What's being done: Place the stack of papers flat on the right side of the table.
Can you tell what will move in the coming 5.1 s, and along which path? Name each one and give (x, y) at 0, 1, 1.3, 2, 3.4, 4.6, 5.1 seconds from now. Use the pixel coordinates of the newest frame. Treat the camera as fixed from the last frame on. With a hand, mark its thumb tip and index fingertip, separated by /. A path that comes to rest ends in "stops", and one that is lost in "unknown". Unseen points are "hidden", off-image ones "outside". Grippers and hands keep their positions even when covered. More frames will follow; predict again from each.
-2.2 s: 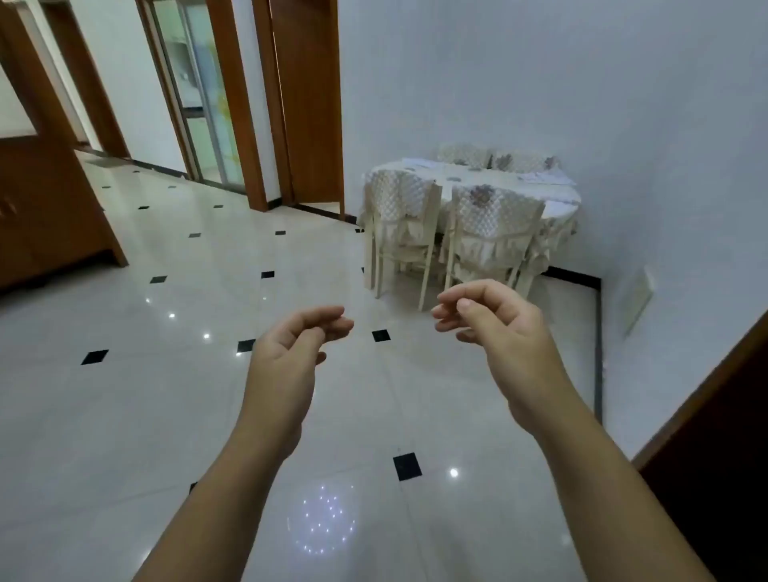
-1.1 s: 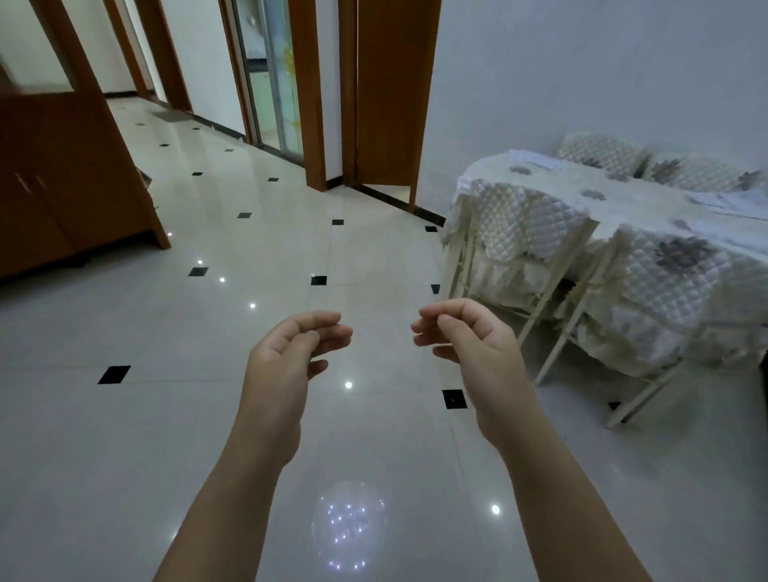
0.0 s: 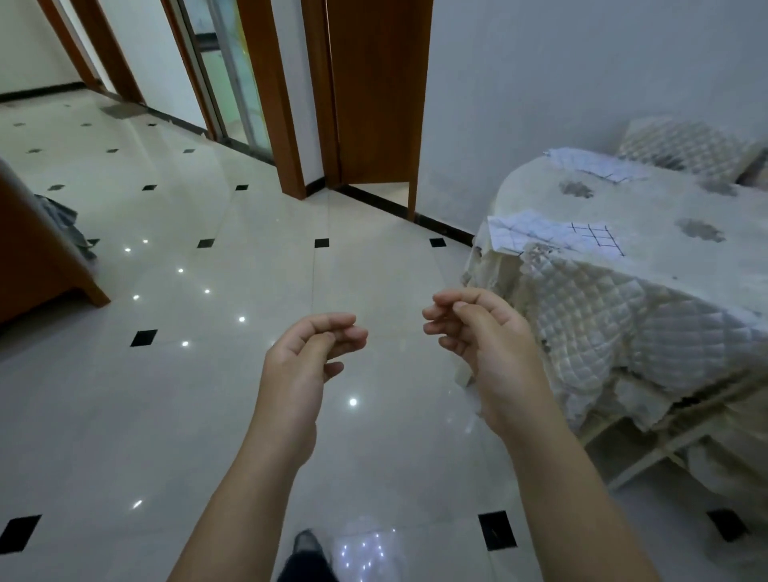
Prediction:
white grid-patterned sheet: (553, 235) (553, 235) (553, 235) (553, 235) (548, 240) (571, 226) (572, 218)
left hand: (329, 337)/(355, 322) (409, 130)/(419, 123) (452, 102)/(461, 99) (526, 102)/(532, 95) (576, 208)/(585, 217) (594, 200)/(608, 209) (581, 196)/(581, 189)
right hand: (450, 308)/(431, 302) (446, 122)/(437, 111) (476, 95)/(468, 86) (545, 99)/(541, 88) (578, 225)/(582, 230) (579, 224)/(586, 226) (580, 216)/(579, 219)

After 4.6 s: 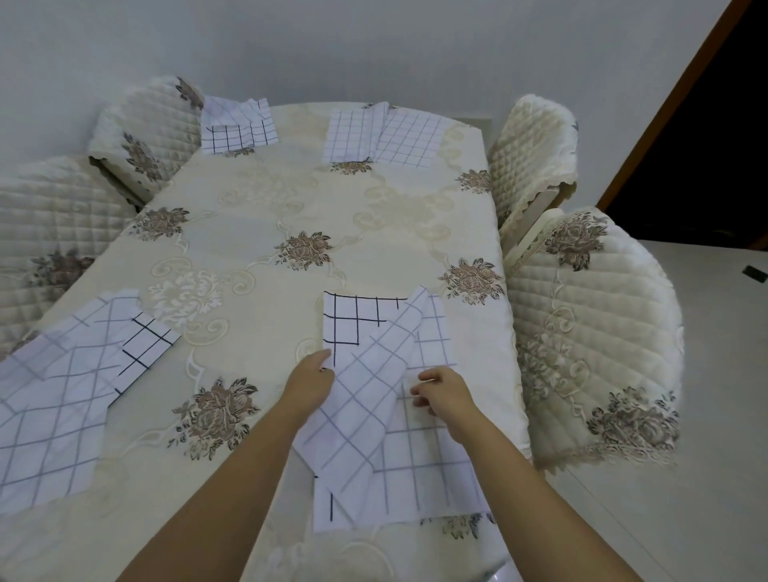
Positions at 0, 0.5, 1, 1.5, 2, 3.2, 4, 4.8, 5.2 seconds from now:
white grid-patterned sheet: (386, 406) (380, 406) (390, 402) (391, 399) (391, 400) (385, 383) (391, 369) stops
left hand: (326, 372)/(328, 349) (320, 395)/(314, 397) (428, 406)/(436, 418) (345, 417)/(348, 404) (316, 441)/(310, 441) (310, 414)/(308, 410) (305, 406)/(304, 398) (341, 424)/(336, 395) (328, 413)/(322, 386)
right hand: (425, 389)/(419, 378) (403, 390)/(396, 391) (461, 368)/(446, 393) (462, 418)/(462, 431) (458, 416)/(472, 417) (444, 412)/(459, 415) (449, 384)/(463, 375) (381, 427)/(392, 393) (440, 415)/(457, 381)

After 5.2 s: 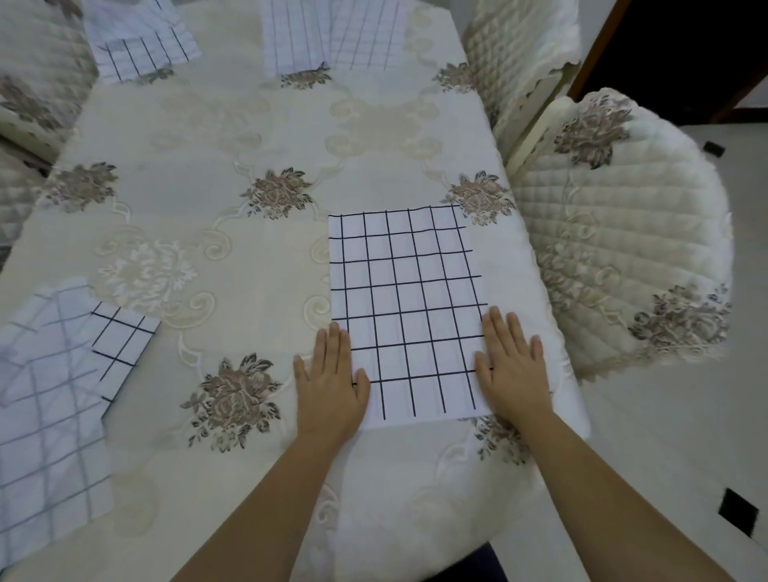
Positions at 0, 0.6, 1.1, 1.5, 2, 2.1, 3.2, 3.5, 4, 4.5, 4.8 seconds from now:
left hand: (357, 372)/(341, 343) (373, 346)/(365, 330) (354, 295)/(341, 276) (377, 270)/(368, 261) (344, 238)/(329, 219) (345, 237)/(328, 221) (384, 283)/(375, 264) (339, 278)/(327, 259) (380, 323)/(374, 303) (379, 341)/(374, 326) (382, 370)/(375, 345)
right hand: (480, 351)/(487, 312) (438, 334)/(443, 313) (446, 280)/(448, 260) (402, 262)/(402, 251) (441, 222)/(447, 200) (443, 223)/(453, 200) (390, 269)/(388, 250) (456, 262)/(457, 239) (413, 319)/(413, 297) (440, 329)/(447, 305) (418, 360)/(419, 325)

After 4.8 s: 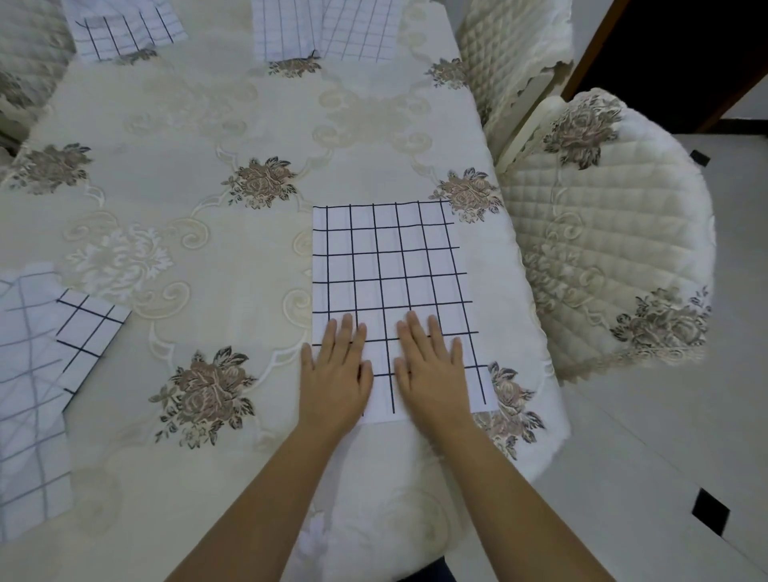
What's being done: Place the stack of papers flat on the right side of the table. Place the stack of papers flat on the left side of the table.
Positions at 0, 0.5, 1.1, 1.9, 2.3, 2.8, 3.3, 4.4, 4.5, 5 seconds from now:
white grid-patterned sheet: (43, 384) (43, 384) (43, 384) (43, 384) (63, 384) (44, 387) (38, 402) (17, 401) (17, 392) (92, 349)
left hand: (362, 366)/(356, 341) (315, 371)/(305, 339) (278, 432)/(276, 403) outside outside outside outside outside outside outside
right hand: (399, 357)/(401, 321) (466, 349)/(470, 321) (369, 378)/(351, 369) outside/(3, 514) (8, 500)/(75, 453) outside outside outside outside (115, 400)/(96, 409)

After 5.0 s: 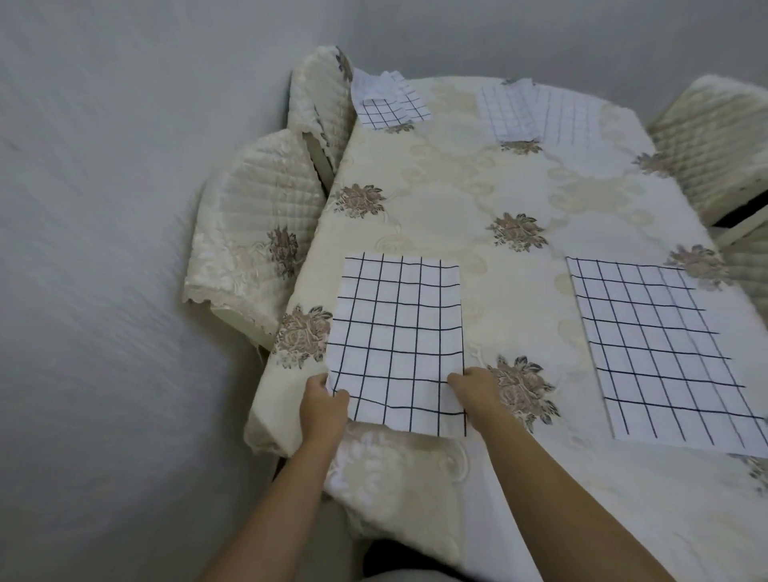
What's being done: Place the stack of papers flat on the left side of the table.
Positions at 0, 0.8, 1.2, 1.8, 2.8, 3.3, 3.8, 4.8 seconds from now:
white grid-patterned sheet: (397, 340) (417, 323) stops
left hand: (340, 390)/(327, 373) (353, 352)/(343, 343) (350, 354)/(343, 346) (400, 371)/(404, 357) (422, 429)/(428, 369) (387, 438)/(422, 395) (400, 395)/(441, 375) (424, 413)/(422, 389)
right hand: (455, 381)/(465, 383) (476, 353)/(486, 370) (476, 356)/(481, 367) (443, 353)/(437, 343) (455, 418)/(490, 375) (467, 415)/(494, 376) (479, 389)/(487, 387) (475, 384)/(493, 388)

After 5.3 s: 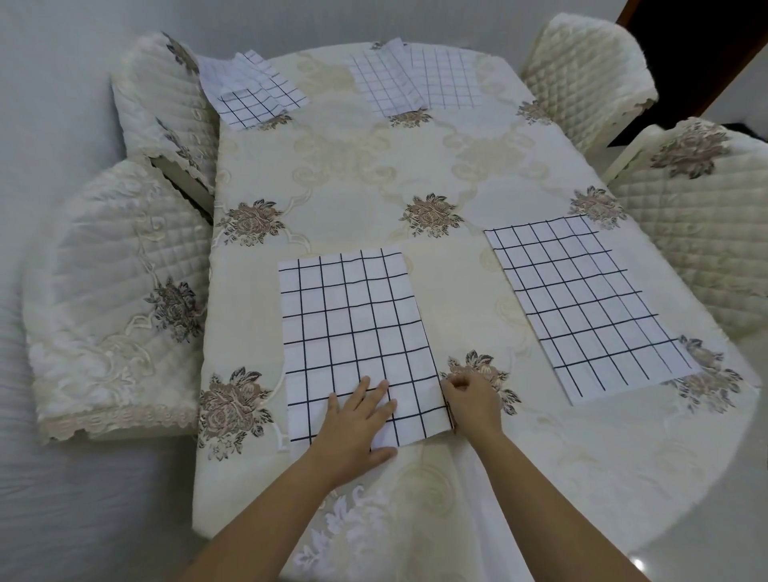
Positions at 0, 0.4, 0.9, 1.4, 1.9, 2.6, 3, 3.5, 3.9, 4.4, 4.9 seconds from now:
left hand: (396, 447)/(390, 410) (379, 425)/(378, 392) (337, 381)/(329, 352) (346, 337)/(344, 327) (314, 305)/(299, 292) (283, 274)/(270, 255) (348, 316)/(341, 295) (293, 328)/(284, 311) (344, 373)/(343, 345) (284, 404)/(279, 385) (287, 431)/(273, 406)
right hand: (447, 379)/(445, 383) (375, 392)/(365, 376) (419, 368)/(421, 340) (361, 343)/(359, 322) (395, 289)/(394, 276) (395, 261)/(400, 242) (356, 317)/(356, 293) (400, 304)/(413, 287) (375, 364)/(373, 335) (436, 394)/(449, 357) (431, 424)/(449, 377)

